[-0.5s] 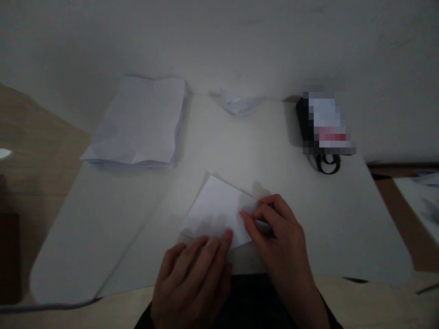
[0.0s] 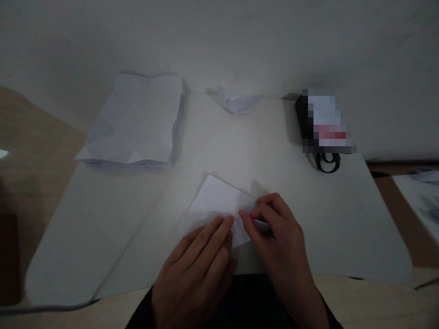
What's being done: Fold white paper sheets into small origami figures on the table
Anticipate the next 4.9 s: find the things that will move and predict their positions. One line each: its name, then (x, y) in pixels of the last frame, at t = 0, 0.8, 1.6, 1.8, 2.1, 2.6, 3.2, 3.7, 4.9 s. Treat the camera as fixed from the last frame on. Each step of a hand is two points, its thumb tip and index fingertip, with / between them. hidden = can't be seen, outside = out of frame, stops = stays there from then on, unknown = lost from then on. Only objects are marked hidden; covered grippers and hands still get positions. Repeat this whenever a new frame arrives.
folded white paper sheet: (219, 213) (220, 213) (222, 218) (223, 219) (222, 219) (223, 219) (221, 219) (222, 218) (225, 219)
left hand: (231, 256)/(235, 239) (230, 256)/(234, 242) (228, 267)/(232, 245) (230, 269)/(234, 244) (229, 270)/(234, 243) (224, 268)/(234, 241) (223, 265)/(233, 241) (225, 261)/(238, 234) (225, 266)/(237, 234)
right hand: (246, 214)/(250, 224) (245, 214)/(251, 225) (254, 239)/(251, 228) (245, 277)/(235, 263) (257, 268)/(246, 248) (246, 221)/(251, 223) (243, 216)/(247, 223) (246, 220)/(247, 218) (239, 284)/(230, 264)

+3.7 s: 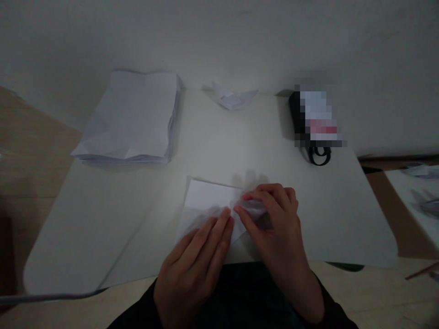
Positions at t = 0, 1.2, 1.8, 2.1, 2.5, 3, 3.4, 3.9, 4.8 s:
folded white paper sheet: (218, 210) (221, 211) (215, 218) (215, 216) (211, 214) (209, 219) (210, 221) (219, 212) (217, 209)
left hand: (221, 250)/(233, 225) (221, 254)/(233, 225) (212, 251)/(227, 224) (211, 251)/(228, 226) (214, 251)/(229, 225) (193, 265)/(212, 239) (178, 252)/(203, 243) (212, 223)/(203, 218) (211, 211)/(204, 214)
right hand: (241, 211)/(242, 209) (234, 271)/(227, 253) (252, 252)/(239, 230) (259, 229)/(246, 213) (235, 289)/(214, 283) (249, 233)/(227, 230) (250, 232)/(228, 230) (245, 237)/(225, 230) (236, 249)/(218, 239)

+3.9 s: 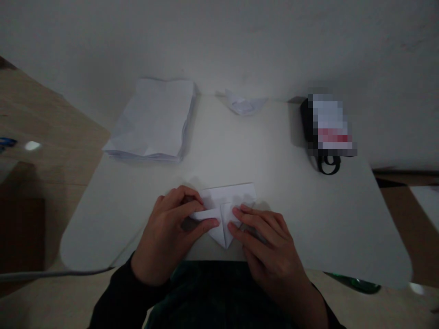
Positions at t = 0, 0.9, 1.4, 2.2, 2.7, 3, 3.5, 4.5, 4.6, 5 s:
left hand: (215, 220)/(207, 215) (215, 209)/(209, 211) (216, 208)/(208, 208) (217, 202)/(213, 205) (218, 201)/(211, 203) (206, 236)/(216, 226) (215, 271)/(232, 254) (178, 230)/(181, 208) (185, 242)/(192, 221) (214, 265)/(229, 253)
right hand: (245, 236)/(227, 228) (236, 246)/(219, 236) (235, 247)/(219, 234) (234, 248)/(219, 234) (238, 243)/(219, 229) (238, 240)/(219, 229) (240, 242)/(217, 231) (244, 242)/(217, 230) stops

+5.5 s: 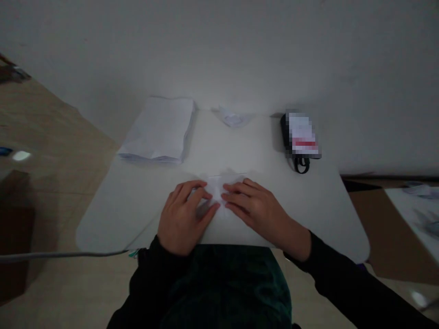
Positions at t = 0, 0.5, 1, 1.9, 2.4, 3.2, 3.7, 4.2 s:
folded white paper sheet: (217, 194) (222, 187) (225, 187) (222, 183) (223, 184) (223, 186) stops
left hand: (215, 205)/(212, 200) (222, 197)/(216, 186) (222, 196)/(218, 175) (224, 198)/(224, 180) (224, 198)/(228, 180) (223, 198)/(228, 183) (222, 204)/(224, 186) (210, 212)/(204, 188)
right hand: (228, 208)/(220, 201) (224, 193)/(225, 170) (223, 193)/(225, 171) (224, 193)/(222, 193) (224, 195)/(220, 192) (225, 201)/(220, 196) (240, 196)/(229, 187) (255, 198)/(242, 185)

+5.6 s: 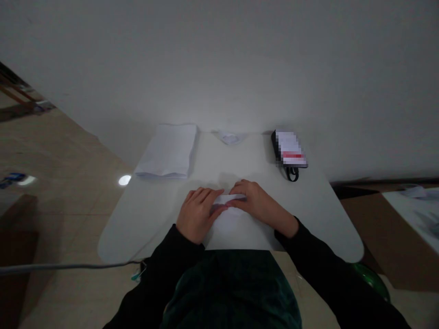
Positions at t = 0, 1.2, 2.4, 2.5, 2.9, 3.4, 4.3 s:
folded white paper sheet: (228, 205) (226, 213) (224, 227) (224, 241) (233, 213) (238, 133) (225, 147)
left hand: (226, 207)/(225, 192) (221, 221)/(229, 206) (213, 245)/(202, 219) (206, 253)/(205, 235) (221, 221)/(222, 202) (222, 127)/(219, 140) (217, 145)/(197, 115)
right hand: (227, 204)/(227, 204) (234, 221)/(226, 207) (239, 243)/(244, 212) (241, 253)/(243, 223) (247, 225)/(248, 229) (260, 148)/(252, 153) (257, 159)/(249, 156)

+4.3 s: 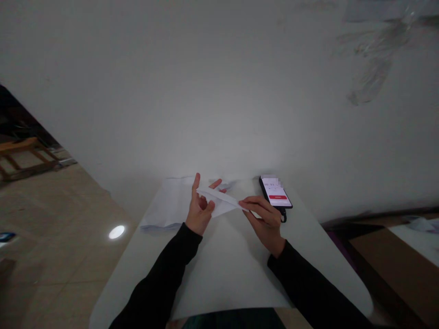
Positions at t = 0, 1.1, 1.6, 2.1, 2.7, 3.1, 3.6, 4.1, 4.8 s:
folded white paper sheet: (219, 200) (224, 207) (225, 214) (227, 199) (220, 200) (220, 199) (222, 202) (220, 203) (219, 198)
left hand: (213, 201)/(199, 175) (224, 211)/(213, 204) (226, 217)/(224, 209) (233, 214)/(230, 197) (230, 208)/(228, 198) (233, 210)/(230, 201) (235, 210)/(232, 205) (235, 207)/(229, 202) (233, 207)/(226, 199)
right hand: (246, 208)/(239, 206) (235, 215)/(236, 206) (237, 221)/(235, 213) (246, 211)/(239, 206) (237, 209)/(235, 208) (237, 208)/(239, 207) (239, 206)/(254, 213) (240, 206)/(250, 216) (236, 209)/(235, 204)

